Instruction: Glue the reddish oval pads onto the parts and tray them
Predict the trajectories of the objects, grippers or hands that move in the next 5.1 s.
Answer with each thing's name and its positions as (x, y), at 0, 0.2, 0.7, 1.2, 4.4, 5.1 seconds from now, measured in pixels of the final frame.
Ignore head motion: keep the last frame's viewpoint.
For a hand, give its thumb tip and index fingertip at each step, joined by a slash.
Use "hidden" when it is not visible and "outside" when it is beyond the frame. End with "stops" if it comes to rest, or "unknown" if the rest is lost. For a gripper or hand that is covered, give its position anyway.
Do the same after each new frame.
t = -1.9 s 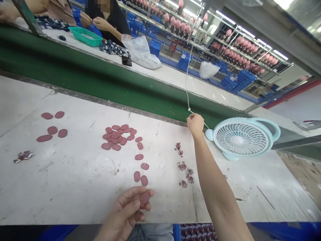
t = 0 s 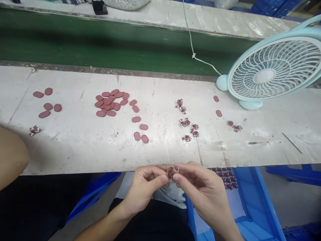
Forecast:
reddish oval pad: (137, 136) (137, 136) (137, 136) (137, 136) (150, 163) (180, 176)
clear glue bottle: (235, 144) (235, 144) (235, 144) (235, 144) (235, 144) (233, 191)
left hand: (169, 177)/(168, 181) (168, 176)/(168, 181) (168, 176)/(169, 178) (168, 176)/(168, 178) (157, 168)/(160, 155) (179, 176)/(183, 167)
right hand: (175, 177)/(172, 168) (176, 177)/(173, 168) (176, 176)/(173, 167) (174, 174)/(173, 166) (241, 192)/(227, 188) (228, 187)/(221, 173)

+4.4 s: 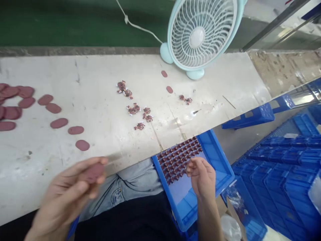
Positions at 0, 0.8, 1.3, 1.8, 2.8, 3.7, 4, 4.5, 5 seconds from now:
reddish oval pad: (92, 173) (105, 183) (97, 186) (95, 184) (84, 186) (71, 185) (72, 187) (85, 187) (86, 188)
clear glue bottle: (182, 120) (166, 175) (154, 185) (163, 150) (170, 120) (165, 119) stops
small maroon and silver part: (148, 118) (148, 118) (148, 118) (148, 118) (148, 118) (153, 127) (135, 163) (113, 176) (111, 176)
left hand: (97, 178)/(102, 160) (118, 179)/(127, 164) (114, 182)/(126, 165) (113, 182)/(126, 165) (108, 179)/(114, 165) (97, 177)/(102, 165) (100, 183)/(103, 167) (110, 186)/(109, 183) (112, 184)/(110, 191)
right hand: (197, 158)/(188, 158) (156, 176)/(157, 158) (142, 186)/(148, 165) unknown

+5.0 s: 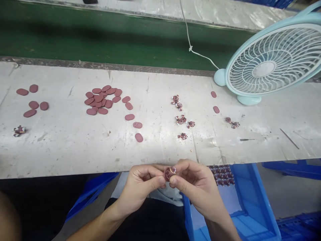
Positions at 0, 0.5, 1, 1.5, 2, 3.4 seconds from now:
reddish oval pad: (168, 174) (170, 175) (168, 173) (158, 170) (152, 164) (163, 173)
small maroon and silver part: (171, 172) (173, 172) (175, 169) (191, 145) hidden (194, 139)
small maroon and silver part: (183, 137) (183, 137) (183, 137) (183, 137) (181, 137) (166, 170)
left hand: (166, 179)/(165, 183) (167, 177)/(168, 180) (164, 173)/(171, 171) (158, 171)/(163, 162) (150, 164)/(154, 158) (161, 175)/(159, 176)
right hand: (169, 181)/(172, 174) (173, 177)/(173, 173) (175, 173)/(174, 169) (190, 148)/(189, 147) (187, 139)/(181, 136) (167, 175)/(167, 171)

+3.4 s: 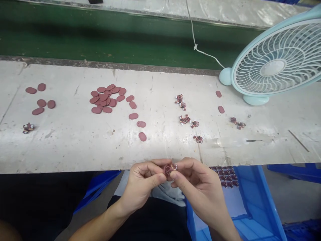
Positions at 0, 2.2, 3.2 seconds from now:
reddish oval pad: (142, 137) (136, 148) (172, 176)
clear glue bottle: (232, 141) (232, 141) (227, 177)
small maroon and silver part: (171, 169) (231, 195) hidden
left hand: (166, 175)/(163, 176) (139, 148)/(140, 145) (174, 186)/(174, 167)
right hand: (171, 175)/(172, 171) (231, 190)/(230, 189) (226, 178)/(208, 165)

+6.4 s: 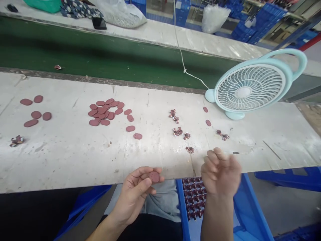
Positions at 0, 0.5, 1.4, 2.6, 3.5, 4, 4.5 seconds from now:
reddish oval pad: (154, 177) (150, 176) (163, 187) (164, 182) (237, 209) (217, 207) (218, 204)
small maroon and silver part: (187, 136) (193, 141) (167, 184) (167, 180) (238, 209) (217, 207) (218, 204)
left hand: (152, 178)/(153, 170) (149, 177)/(150, 170) (159, 192)/(159, 183) (161, 189)/(161, 189) unknown
right hand: (220, 153)/(216, 146) (191, 142)/(187, 136) (167, 189)/(166, 180) (168, 185)/(168, 180) (237, 207)/(237, 206) (214, 203)/(216, 201) (217, 200)/(219, 199)

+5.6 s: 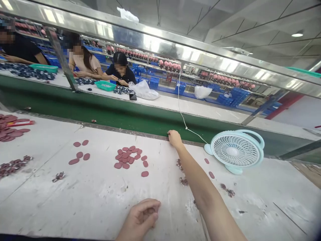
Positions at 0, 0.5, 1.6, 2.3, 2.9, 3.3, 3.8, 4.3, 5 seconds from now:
reddish oval pad: (155, 209) (160, 211) (183, 235) (185, 233) (184, 232) (184, 233) (181, 226) (157, 198) (148, 196)
clear glue bottle: (227, 208) (227, 208) (223, 225) outside outside (221, 238) (228, 218) hidden hidden
small maroon and silver part: (94, 121) (94, 121) (94, 121) (94, 121) (94, 121) (94, 121) (94, 121) (94, 121) (153, 131)
left hand: (159, 213)/(161, 205) (158, 215)/(162, 208) outside/(173, 231) outside/(179, 234) outside/(179, 235) outside/(177, 233) (173, 237)/(175, 227) (155, 205)/(157, 199) (151, 201)/(156, 198)
right hand: (165, 134)/(167, 132) (177, 173)/(176, 167) (230, 218)/(216, 213) outside/(200, 233) outside/(201, 235) unknown

